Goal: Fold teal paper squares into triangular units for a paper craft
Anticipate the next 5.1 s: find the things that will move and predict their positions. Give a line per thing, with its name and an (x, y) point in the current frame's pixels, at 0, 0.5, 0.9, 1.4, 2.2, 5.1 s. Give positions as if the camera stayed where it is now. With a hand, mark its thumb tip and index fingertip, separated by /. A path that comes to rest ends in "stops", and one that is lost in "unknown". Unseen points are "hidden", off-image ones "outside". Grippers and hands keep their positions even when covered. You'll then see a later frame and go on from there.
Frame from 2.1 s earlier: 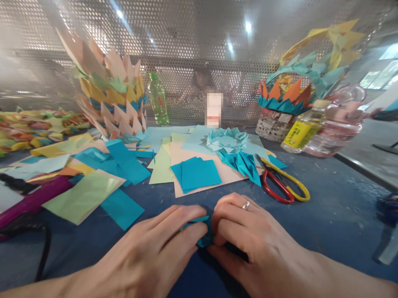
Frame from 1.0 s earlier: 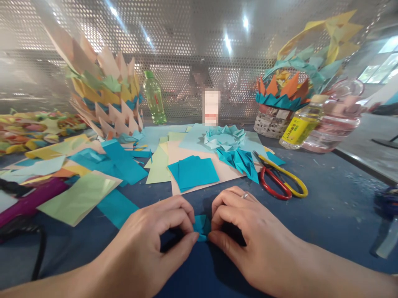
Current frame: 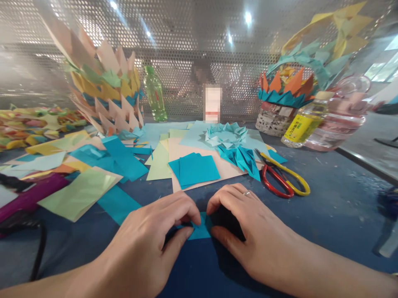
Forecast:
left hand: (186, 220)/(196, 228) (178, 248)/(198, 250) (174, 252)/(185, 271) (175, 251)/(198, 261) (185, 255)/(191, 262) unknown
right hand: (221, 226)/(212, 219) (224, 227)/(211, 218) (214, 219)/(206, 218) (202, 217)/(205, 220) (216, 229)/(205, 234) (208, 235)/(215, 239)

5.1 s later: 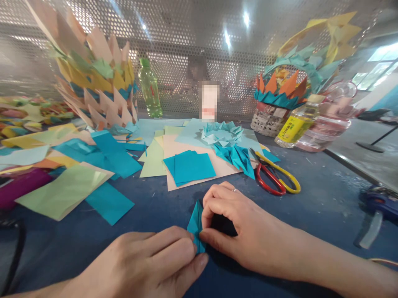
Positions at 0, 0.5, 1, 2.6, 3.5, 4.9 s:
teal paper square: (193, 167) (193, 167) (193, 167) (193, 167) (186, 167) (182, 198)
right hand: (203, 232)/(210, 236) (205, 225)/(208, 226) (210, 218)/(206, 223) (198, 224)/(195, 183) (200, 167)/(196, 163) (221, 209)/(193, 189)

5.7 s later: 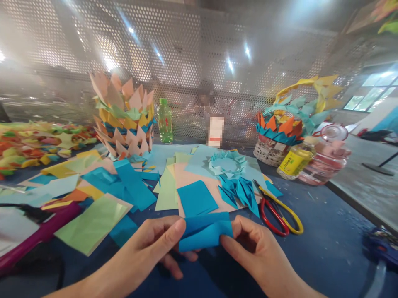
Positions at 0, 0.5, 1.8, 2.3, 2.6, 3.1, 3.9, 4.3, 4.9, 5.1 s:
teal paper square: (205, 232) (203, 235) (205, 244) (205, 246) (202, 262) (201, 267) (202, 268) (202, 265) (203, 270) (202, 267)
left hand: (196, 223)/(203, 241) (194, 253)/(194, 233) (191, 240)/(187, 220) (191, 240)/(188, 221) (196, 261)/(199, 235) (203, 265)/(199, 287) (203, 270)/(200, 291) (199, 283)/(196, 296) (197, 290)/outside (200, 285)/(195, 295)
right hand: (220, 237)/(237, 249) (218, 243)/(238, 255) (218, 239)/(222, 221) (217, 242)/(220, 246) (217, 256)/(217, 263) (213, 259)/(214, 264) (207, 288)/(204, 255) (211, 286)/(207, 259) (213, 291)/(205, 248) (215, 286)/(208, 245)

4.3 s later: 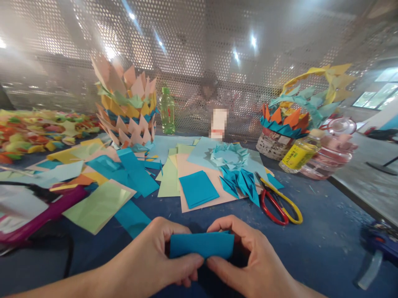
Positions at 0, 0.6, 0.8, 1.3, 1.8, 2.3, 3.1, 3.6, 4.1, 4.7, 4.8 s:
teal paper square: (201, 246) (203, 250) (202, 247) (198, 239) (196, 234) (192, 227) (199, 245) (200, 250) (204, 240) (212, 228) (213, 228)
left hand: (199, 261)/(196, 272) (196, 267)/(196, 280) (200, 262)/(195, 271) (198, 255)/(191, 264) (197, 246)/(188, 256) (195, 239)/(184, 249) (198, 258)/(192, 270) (195, 264)/(192, 279) (193, 256)/(193, 265) (196, 237)/(190, 249) (196, 239)/(191, 249)
right hand: (210, 263)/(207, 240) (212, 268)/(205, 230) (214, 264)/(208, 228) (218, 258)/(212, 224) (219, 250)/(213, 219) (223, 242)/(217, 213) (208, 263)/(217, 277) (210, 261)/(227, 276) (215, 254)/(234, 263) (219, 240)/(238, 251) (219, 241)/(238, 251)

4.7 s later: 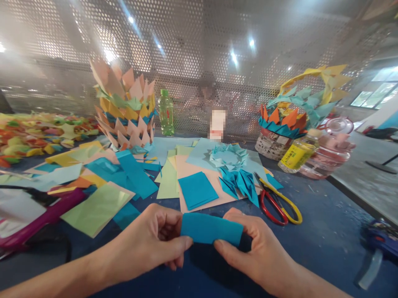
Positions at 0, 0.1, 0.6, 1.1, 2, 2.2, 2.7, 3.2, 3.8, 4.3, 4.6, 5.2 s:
teal paper square: (211, 229) (212, 229) (220, 216) (211, 228) (208, 215) (206, 215) (206, 238) (206, 259) (191, 234) (196, 237) stops
left hand: (195, 239)/(189, 251) (195, 240)/(190, 251) (188, 210)/(179, 221) (197, 229)/(191, 239) (190, 203)/(187, 222) (187, 195)/(191, 215) (197, 222)/(198, 222) (201, 264)/(201, 256) (205, 254)/(197, 259) (202, 221)/(189, 231) (201, 220)/(187, 231) (203, 232)/(191, 234)
right hand: (218, 241)/(237, 252) (218, 242)/(237, 252) (223, 226)/(236, 235) (216, 241)/(232, 253) (220, 222)/(218, 224) (222, 221)/(221, 227) (230, 226)/(225, 228) (221, 232)/(217, 224) (216, 246)/(219, 251) (213, 241)/(210, 235) (212, 237)/(222, 250) (213, 234)/(224, 255)

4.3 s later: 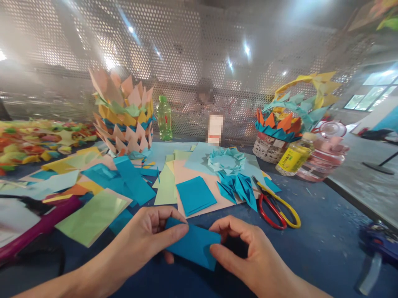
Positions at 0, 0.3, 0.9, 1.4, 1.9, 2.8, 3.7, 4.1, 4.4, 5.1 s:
teal paper square: (193, 244) (193, 243) (193, 244) (194, 241) (194, 235) (187, 269) (186, 277) (187, 282) (192, 287) (191, 283)
left hand: (199, 228)/(187, 238) (198, 226)/(184, 238) (201, 239)/(189, 241) (200, 236)/(189, 239) (199, 229)/(188, 235) (199, 238)/(195, 253) (204, 243)/(177, 265) (198, 253)/(192, 270) (200, 258)/(194, 279) (201, 262)/(188, 278)
right hand: (211, 248)/(208, 242) (211, 244)/(220, 258) (211, 241)/(222, 262) (206, 247)/(218, 267) (203, 258)/(207, 255) (212, 264)/(221, 283) (212, 256)/(208, 243) (211, 256)/(213, 261) (211, 257)/(213, 266) (210, 267)/(209, 245)

